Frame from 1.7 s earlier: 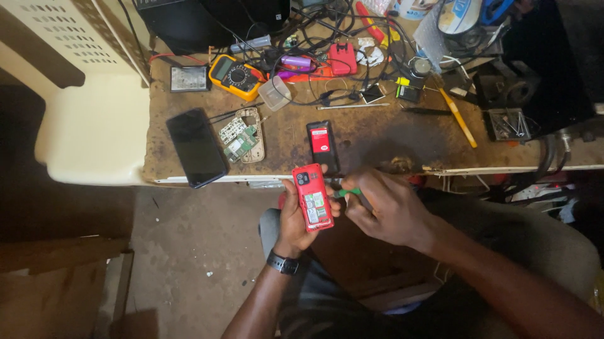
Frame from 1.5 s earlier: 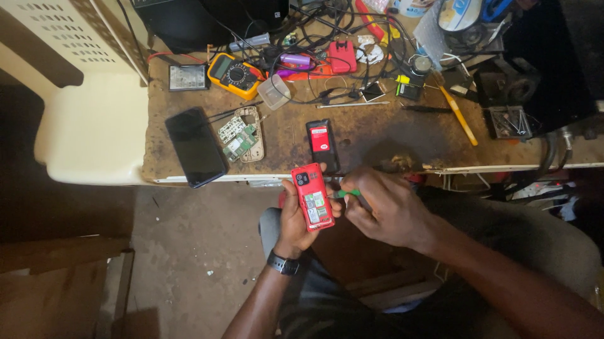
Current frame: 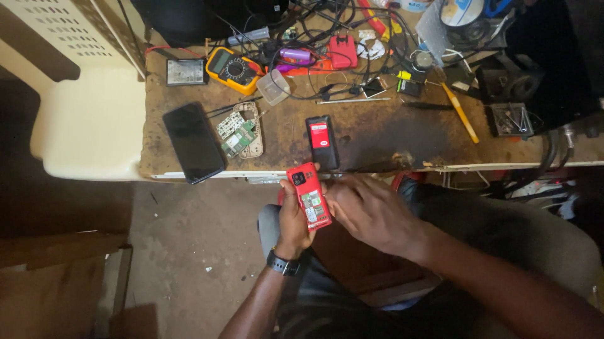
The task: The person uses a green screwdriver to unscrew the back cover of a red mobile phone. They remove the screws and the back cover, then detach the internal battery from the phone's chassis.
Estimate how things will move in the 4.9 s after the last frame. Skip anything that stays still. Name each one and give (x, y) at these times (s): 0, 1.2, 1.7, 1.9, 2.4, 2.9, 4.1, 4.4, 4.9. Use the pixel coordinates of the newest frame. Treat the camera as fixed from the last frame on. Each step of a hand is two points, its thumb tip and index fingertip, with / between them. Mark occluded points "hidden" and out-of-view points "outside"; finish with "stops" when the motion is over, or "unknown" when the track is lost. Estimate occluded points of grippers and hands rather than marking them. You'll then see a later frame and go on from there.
green screwdriver: hidden hidden hidden hidden (338, 205) hidden (343, 163) (353, 163) (353, 187)
left hand: (282, 182)/(318, 165) (279, 184)/(317, 168) (279, 186)/(318, 168) (278, 185)/(316, 168) (278, 185)/(324, 177) (276, 186)/(320, 179) (280, 171)/(325, 167) (282, 174)/(326, 163) (280, 186)/(309, 175)
right hand: (326, 203)/(332, 198) (330, 208)/(334, 207) (331, 209)/(337, 207) (325, 212)/(332, 209) (335, 207)/(333, 206) (338, 207)/(330, 201) (349, 175)/(337, 168) (352, 171)/(350, 157) (348, 191)/(349, 176)

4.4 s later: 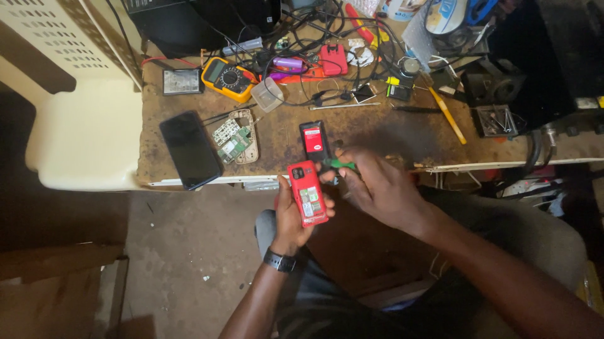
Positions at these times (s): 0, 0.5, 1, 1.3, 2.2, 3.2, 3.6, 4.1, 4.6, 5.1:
red mobile phone: (308, 193) (295, 200) (297, 197) (297, 199) (298, 200) (294, 199) stops
green screwdriver: (344, 165) (344, 187) (317, 223) (312, 228) hidden hidden hidden (307, 228) stops
left hand: (277, 178)/(320, 167) (275, 190)/(303, 179) (274, 187)/(307, 178) (274, 187)/(309, 181) (277, 191)/(305, 176) (274, 188)/(306, 181) (271, 187)/(303, 180) (272, 188)/(305, 183) (273, 189)/(307, 182) (282, 196)/(304, 183)
right hand: (344, 172)/(341, 159) (340, 191)/(340, 176) (313, 225)/(311, 219) (307, 234)/(311, 225) (308, 234)/(318, 240) (303, 238)/(309, 237) (301, 242)/(305, 240) (307, 231)/(316, 228) (306, 245)/(312, 243) (304, 239)/(312, 233)

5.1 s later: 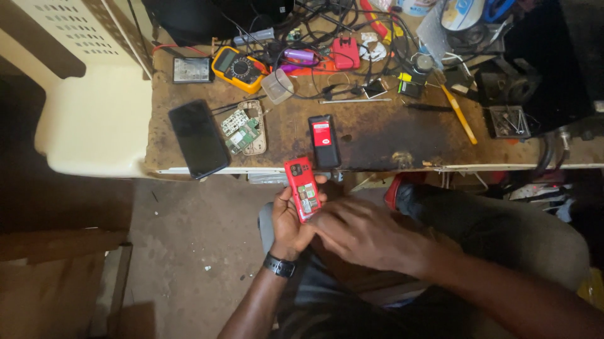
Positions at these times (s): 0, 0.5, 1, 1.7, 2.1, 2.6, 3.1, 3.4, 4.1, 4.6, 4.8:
red mobile phone: (303, 189) (305, 189) (305, 189) (303, 189) (304, 189) (317, 178) (318, 177) (309, 186) (306, 187) stops
green screwdriver: (316, 221) (317, 222) (315, 219) (315, 221) (340, 186) (341, 164) (352, 161) (344, 200) (338, 207) (333, 209) hidden
left hand: (289, 189)/(312, 178) (291, 188)/(315, 174) (290, 189)/(314, 174) (286, 186)/(314, 170) (284, 185)/(314, 170) (294, 170)/(328, 166) (292, 164)/(332, 157) (288, 176)/(323, 168) (286, 177)/(320, 168) (285, 178)/(319, 169) (284, 178)/(315, 169)
right hand: (312, 232)/(320, 226) (311, 229)/(320, 221) (316, 230)/(321, 229) (323, 228)/(319, 233) (343, 192)/(342, 188) (351, 171)/(347, 172) (352, 164)/(357, 166) (342, 198)/(351, 201) (333, 208)/(343, 207) stops

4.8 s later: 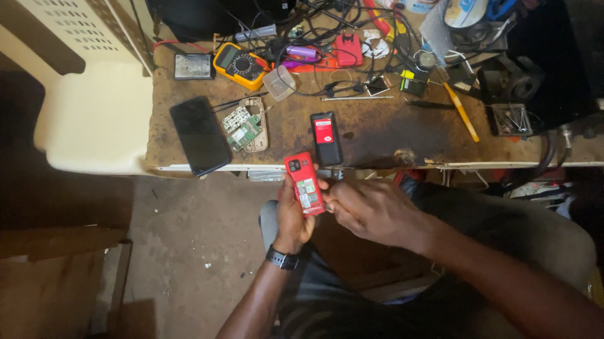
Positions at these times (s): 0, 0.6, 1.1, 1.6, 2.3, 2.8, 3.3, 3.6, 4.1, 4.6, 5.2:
left hand: (285, 175)/(316, 166) (278, 177)/(306, 168) (277, 178)/(306, 168) (276, 178)/(306, 168) (278, 177)/(308, 167) (277, 178)/(308, 167) (276, 179)/(307, 167) (277, 178)/(308, 167) (278, 178)/(308, 168) (278, 178)/(309, 166) (288, 168)/(323, 156)
right hand: (336, 204)/(341, 203) (332, 213)/(327, 215) (324, 212)/(335, 210) (326, 201)/(332, 197) (333, 213)/(325, 212) (322, 214)/(331, 206) (330, 215)/(328, 211) (331, 218)/(326, 210) (335, 213)/(334, 207) (341, 211)/(335, 208) (357, 167)/(353, 153)

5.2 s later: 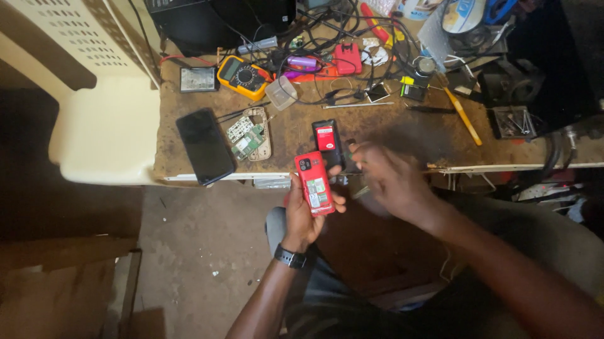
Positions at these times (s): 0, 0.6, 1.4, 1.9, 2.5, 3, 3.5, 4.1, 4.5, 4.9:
red mobile phone: (315, 184) (320, 178) (323, 193) (311, 193) (310, 193) (301, 199) (309, 181) (311, 183) (323, 181) (327, 184)
green screwdriver: hidden (343, 160) (377, 156) (369, 130) (367, 119) stops
left hand: (291, 175)/(325, 162) (294, 170)/(331, 173) (304, 182)/(338, 173) (292, 185)/(320, 175) (291, 186)/(311, 180) (281, 186)/(298, 180) (292, 188)/(298, 172) (304, 190)/(301, 173) (318, 193)/(316, 176) (324, 196)/(320, 180)
right hand: (358, 172)/(354, 159) (352, 176)/(349, 177) (375, 159)/(373, 151) (375, 150)/(365, 141) (343, 172)/(336, 171) (317, 223)/(314, 208) (328, 201)/(322, 190) (325, 198)/(323, 190) (328, 184)/(333, 179) (330, 189)/(338, 186)

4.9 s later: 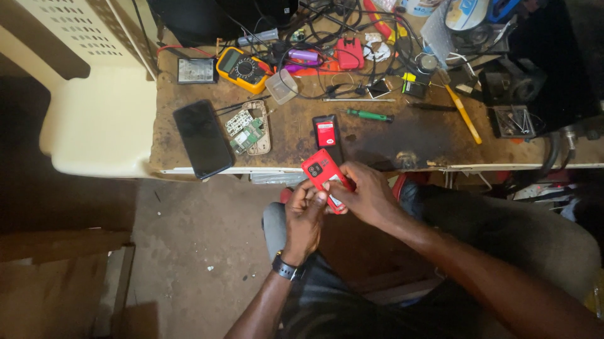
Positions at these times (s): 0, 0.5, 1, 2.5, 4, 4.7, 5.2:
red mobile phone: (327, 181) (327, 181) (325, 178) (289, 180) (303, 184) stops
left hand: (324, 193)/(320, 176) (324, 192)/(321, 178) (321, 190)/(318, 175) (281, 183)/(298, 178) (288, 188)/(308, 180) (289, 186)/(315, 180) (313, 187)/(306, 177)
right hand: (330, 185)/(339, 182) (329, 186)/(337, 181) (332, 180)/(333, 164) (315, 166)/(304, 166) (318, 188)/(309, 182) (336, 178)/(331, 160) (323, 190)/(315, 177)

